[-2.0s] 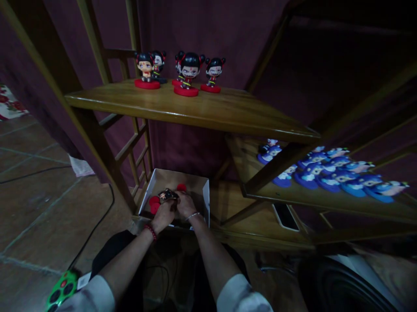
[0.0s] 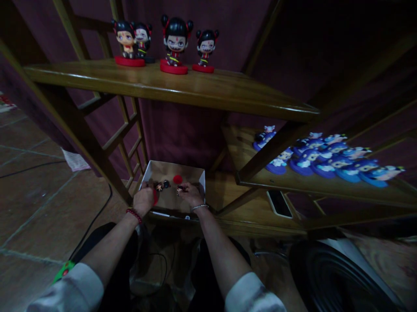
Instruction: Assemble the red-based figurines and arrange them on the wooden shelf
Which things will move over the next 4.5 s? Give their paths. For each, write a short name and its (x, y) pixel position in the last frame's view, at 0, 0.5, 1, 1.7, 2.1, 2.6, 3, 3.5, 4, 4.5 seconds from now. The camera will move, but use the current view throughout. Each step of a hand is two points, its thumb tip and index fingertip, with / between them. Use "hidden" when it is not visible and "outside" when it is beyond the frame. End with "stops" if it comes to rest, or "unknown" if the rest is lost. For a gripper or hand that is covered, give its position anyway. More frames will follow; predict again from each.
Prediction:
small Nezha figurine with orange outfit: (181, 190) (181, 190) (184, 188) (187, 188) (187, 187) (183, 187) (183, 185) (179, 182) stops
round red base: hidden (159, 186) (172, 188) (178, 189) (180, 188) (177, 189) (175, 187) (171, 185) stops
left hand: (152, 193)/(153, 184) (155, 188)/(158, 185) (169, 191)/(170, 188) (176, 194)/(178, 185) (179, 193)/(180, 187) (177, 189)/(180, 188) (172, 189)/(176, 187) (170, 187)/(169, 187) stops
right hand: (179, 192)/(179, 187) (178, 191)/(178, 186) (182, 188)/(183, 184) (184, 189)/(186, 184) (185, 188)/(186, 182) (181, 188)/(181, 180) (181, 188)/(182, 179) (177, 183)/(179, 177) stops

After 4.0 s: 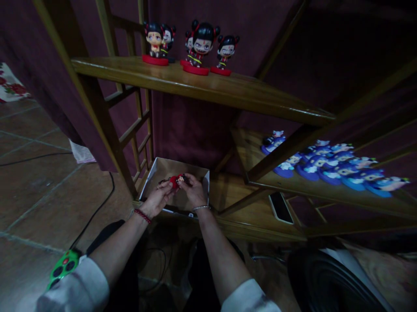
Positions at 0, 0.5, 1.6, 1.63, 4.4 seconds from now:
small Nezha figurine with orange outfit: (182, 180) (183, 181) (186, 190) (186, 189) (193, 197)
round red base: (173, 183) (176, 183) hidden hidden (184, 201)
left hand: (173, 185)/(174, 182) (175, 184)/(176, 183) (179, 193)/(183, 196) (179, 192)/(183, 196) (183, 206)/(191, 198)
right hand: (179, 182)/(182, 175) (180, 182)/(183, 176) (185, 192)/(183, 186) (185, 192)/(182, 186) (193, 201)/(188, 191)

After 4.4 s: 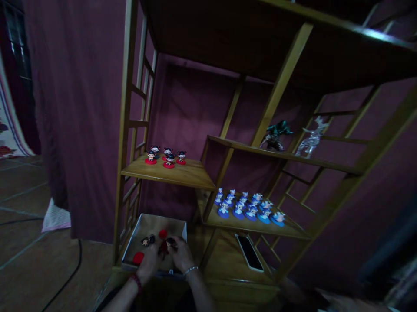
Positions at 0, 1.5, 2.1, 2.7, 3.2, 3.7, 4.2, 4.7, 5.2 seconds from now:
small Nezha figurine with orange outfit: (170, 244) (169, 214) (180, 189) (190, 172) (190, 165) (189, 163) (188, 164) (189, 164) (193, 163)
round red base: (163, 249) (162, 222) (177, 197) (186, 179) (188, 172) (188, 169) (187, 170) (187, 169) (191, 169)
left hand: (162, 253)/(169, 246) (166, 231)/(167, 216) (179, 204)/(179, 193) (184, 182)/(186, 174) (187, 183)/(188, 174) (195, 183)/(190, 172) (194, 182)/(186, 174) stops
right hand: (170, 247)/(166, 239) (169, 223)/(168, 209) (178, 206)/(179, 186) (186, 184)/(188, 168) (187, 175)/(192, 158) (188, 172)/(193, 155) (186, 172)/(193, 157) (186, 172)/(192, 159) (189, 169)/(198, 156)

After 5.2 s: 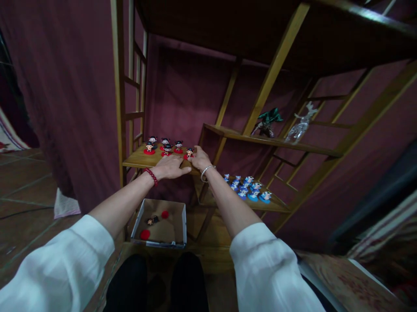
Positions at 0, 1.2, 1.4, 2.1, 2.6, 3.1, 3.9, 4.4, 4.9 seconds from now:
small Nezha figurine with orange outfit: (190, 153) (191, 150) (193, 150) (195, 148) (195, 148) (195, 148) (197, 148) (198, 147) (195, 145)
round red base: (188, 158) (189, 154) (192, 154) (194, 152) stops
grinning black-clad figurine on red base: (179, 146) (179, 146) (179, 146) (179, 147) (183, 146) (184, 146) (184, 146) (189, 146) (189, 146)
left hand: (192, 169)/(184, 163) (192, 162)/(191, 160) (192, 159)/(188, 156) (192, 155)/(188, 154) (192, 156)/(190, 156) (189, 155)/(189, 155) (194, 155)/(190, 153) (196, 155)/(193, 154) (189, 158)/(189, 160)
right hand: (187, 158)/(195, 146) (189, 155)/(195, 145) (192, 154)/(198, 144) (193, 152)/(200, 144) (193, 152)/(201, 143) (193, 151)/(200, 143) (195, 151)/(202, 143) (197, 151)/(205, 141) (194, 150)/(201, 138)

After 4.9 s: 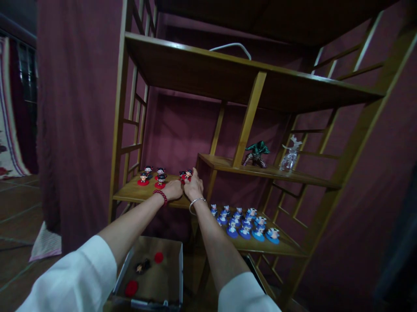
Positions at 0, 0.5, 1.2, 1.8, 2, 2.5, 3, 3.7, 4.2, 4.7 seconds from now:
small Nezha figurine with orange outfit: (188, 175) (176, 179) (172, 177) stops
round red base: (186, 180) (174, 185) (171, 182) stops
left hand: (182, 189)/(182, 191) (176, 195)/(174, 197) (175, 194)/(175, 195) (174, 194)/(174, 196) (174, 193)/(174, 197) (174, 194)/(173, 197) (172, 202)/(175, 198) (161, 244)/(167, 225) (145, 284)/(154, 270) (132, 295)/(137, 290)
right hand: (187, 180)/(194, 168) (175, 185)/(178, 169) (172, 183)/(176, 167) (173, 182)/(177, 167) (174, 182)/(177, 167) (176, 181)/(179, 168) (175, 192)/(172, 186) (163, 235)/(151, 225) (154, 268)/(144, 263) (153, 277)/(147, 274)

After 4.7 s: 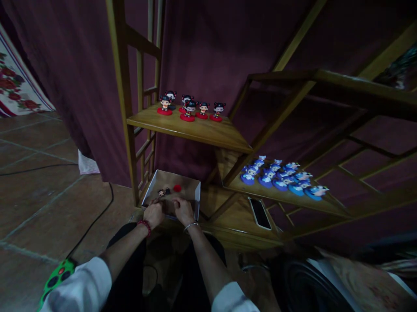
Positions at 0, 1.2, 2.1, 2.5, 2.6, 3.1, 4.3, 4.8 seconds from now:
small Nezha figurine with orange outfit: (167, 192) (167, 192) (173, 190) (177, 190) (177, 190) (181, 189) (180, 196) (181, 195)
left hand: (160, 211)/(163, 208) (162, 204)/(163, 200) (169, 203)/(168, 203) (171, 204)/(170, 202) (171, 205)/(170, 202) (174, 206)/(172, 201) (171, 203)/(173, 199) (176, 202)/(178, 196)
right hand: (176, 203)/(172, 200) (169, 195)/(165, 189) (173, 194)/(171, 190) (176, 190)/(174, 189) (177, 190)/(175, 190) (179, 188)/(180, 186) (176, 199)/(175, 195) (178, 197)/(177, 196)

